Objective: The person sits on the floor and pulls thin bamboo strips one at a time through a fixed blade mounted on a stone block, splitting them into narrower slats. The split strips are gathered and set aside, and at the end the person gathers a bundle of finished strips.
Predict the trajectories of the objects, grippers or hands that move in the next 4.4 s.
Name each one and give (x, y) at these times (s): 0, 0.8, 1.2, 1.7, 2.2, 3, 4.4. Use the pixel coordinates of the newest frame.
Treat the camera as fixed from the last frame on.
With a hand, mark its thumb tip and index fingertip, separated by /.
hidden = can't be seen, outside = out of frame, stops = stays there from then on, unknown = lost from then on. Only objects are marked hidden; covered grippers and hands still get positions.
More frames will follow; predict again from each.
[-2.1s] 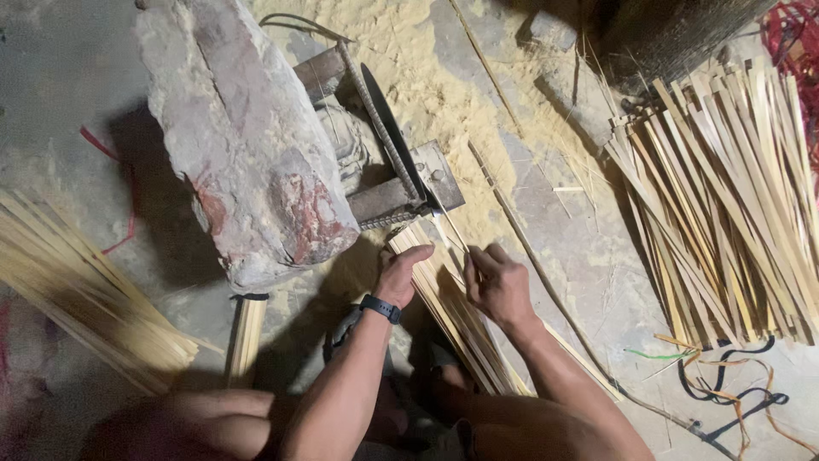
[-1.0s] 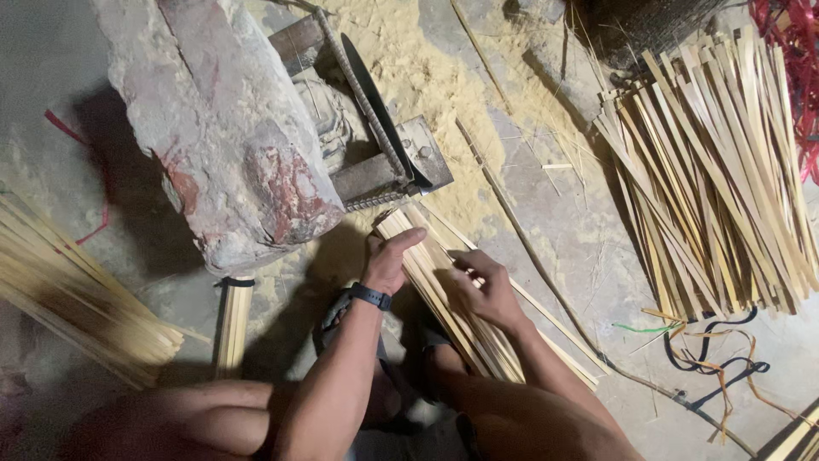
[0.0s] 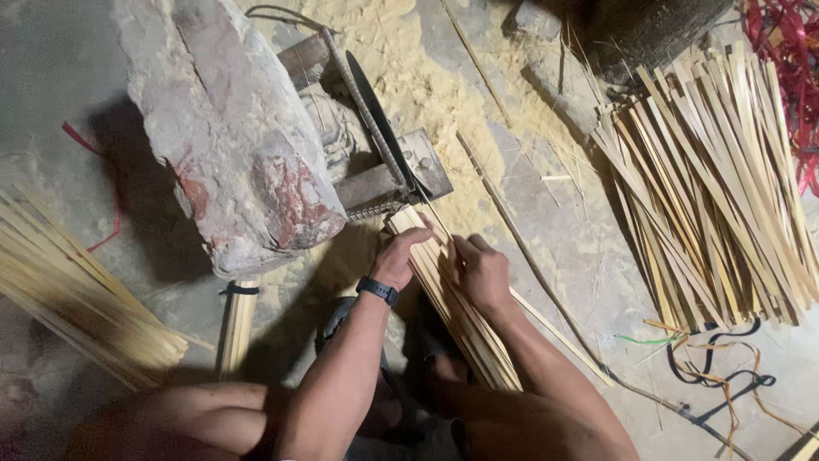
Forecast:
right hand: (455, 253)/(450, 239) (455, 259)/(457, 254) (455, 238)/(450, 233) (460, 247)/(460, 237) (436, 230)/(435, 217) (430, 227)/(432, 210) (455, 238)/(451, 225)

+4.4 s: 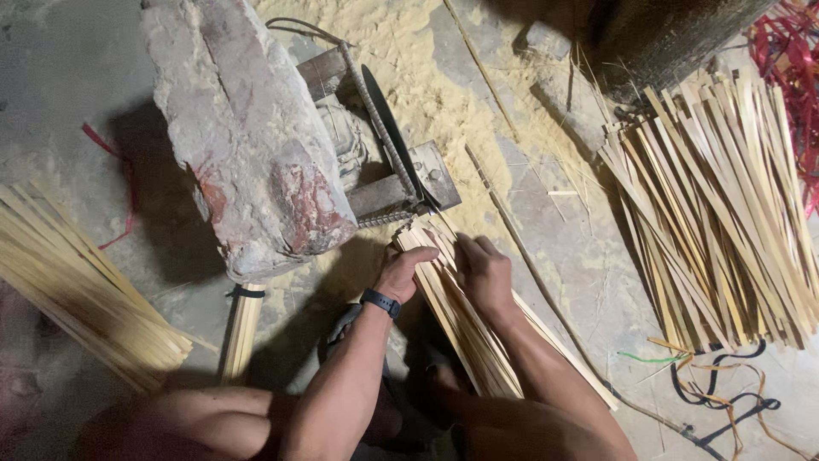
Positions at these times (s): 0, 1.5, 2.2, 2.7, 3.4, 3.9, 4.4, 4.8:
right hand: (460, 249)/(457, 236) (464, 258)/(460, 248) (464, 272)/(457, 266) (450, 242)/(450, 236) (459, 250)/(455, 241) (461, 265)/(464, 247) (442, 237)/(438, 226) (467, 273)/(469, 266)

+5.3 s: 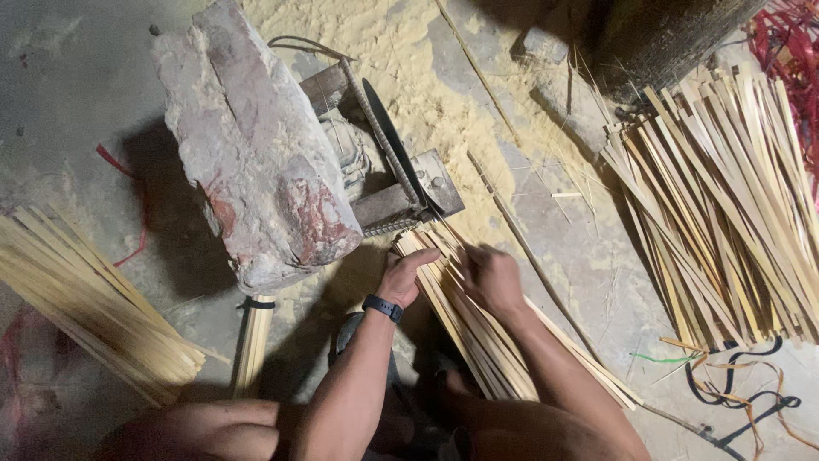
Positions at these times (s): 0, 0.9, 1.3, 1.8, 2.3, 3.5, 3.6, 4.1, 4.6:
right hand: (466, 259)/(466, 257) (474, 262)/(473, 253) (450, 255)/(451, 251) (468, 278)/(466, 270) (467, 259)/(463, 245) (448, 242)/(448, 237) (456, 251)/(455, 246) (479, 269)/(476, 264) (476, 270)/(478, 256)

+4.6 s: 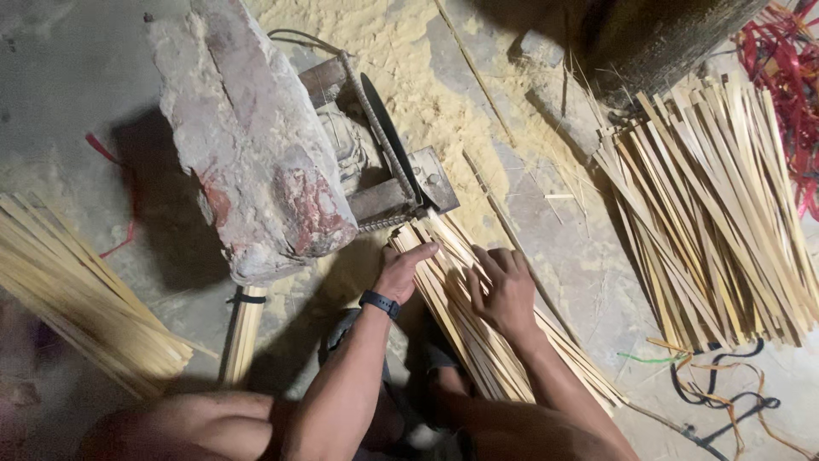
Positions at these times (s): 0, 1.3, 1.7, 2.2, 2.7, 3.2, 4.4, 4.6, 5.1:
left hand: (435, 249)/(430, 244) (433, 254)/(434, 239) (440, 250)/(440, 247) (428, 246)/(411, 245) (434, 250)/(436, 237) (439, 246)/(439, 241) (437, 243)/(441, 240) (435, 249)/(431, 244) (441, 250)/(448, 246)
right hand: (470, 268)/(471, 254) (454, 246)/(453, 243) (471, 268)/(470, 253) (442, 238)/(440, 229) (455, 256)/(456, 256) (468, 283)/(467, 272) (462, 262)/(460, 254) (457, 262)/(459, 251) (471, 278)/(473, 260)

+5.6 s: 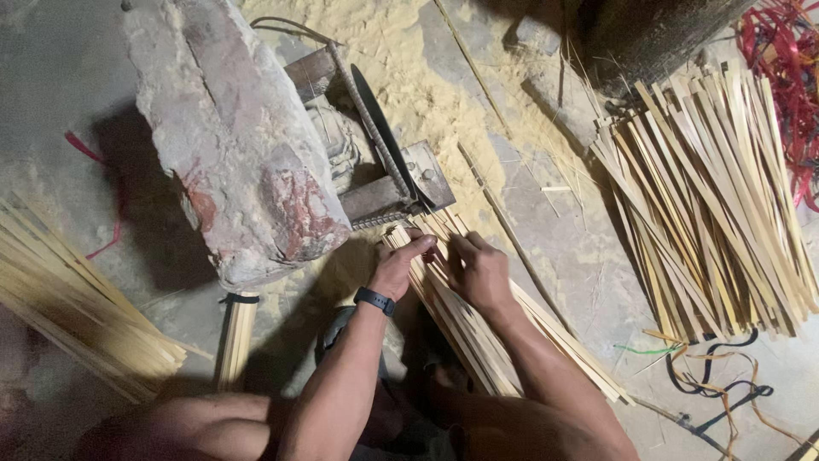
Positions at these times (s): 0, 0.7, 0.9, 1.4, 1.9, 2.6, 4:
left hand: (426, 244)/(425, 240) (431, 251)/(431, 244) (437, 247)/(409, 246) (428, 247)/(388, 250) (429, 241)/(414, 238) (433, 250)/(428, 243) (429, 245)/(394, 248)
right hand: (453, 252)/(448, 237) (450, 241)/(445, 226) (457, 284)/(462, 261) (459, 265)/(458, 255) (462, 262)/(461, 247) (459, 262)/(460, 248) (448, 242)/(446, 230)

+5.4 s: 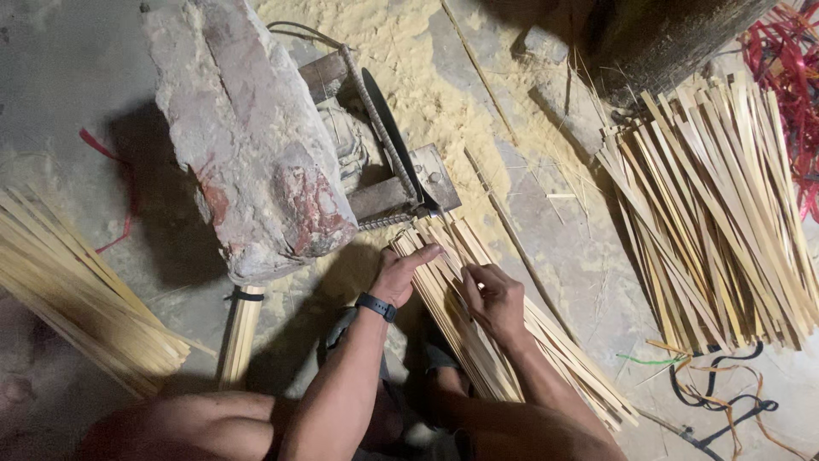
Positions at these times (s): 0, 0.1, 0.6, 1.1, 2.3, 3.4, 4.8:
left hand: (433, 251)/(436, 242) (431, 253)/(427, 245) (435, 253)/(436, 245) (426, 250)/(409, 242) (437, 253)/(437, 240) (430, 254)/(428, 238) (429, 247)/(429, 237)
right hand: (466, 273)/(462, 268) (461, 264)/(459, 254) (468, 282)/(471, 262) (448, 242)/(442, 227) (467, 282)/(461, 275) (460, 255)/(456, 248) (462, 258)/(458, 245)

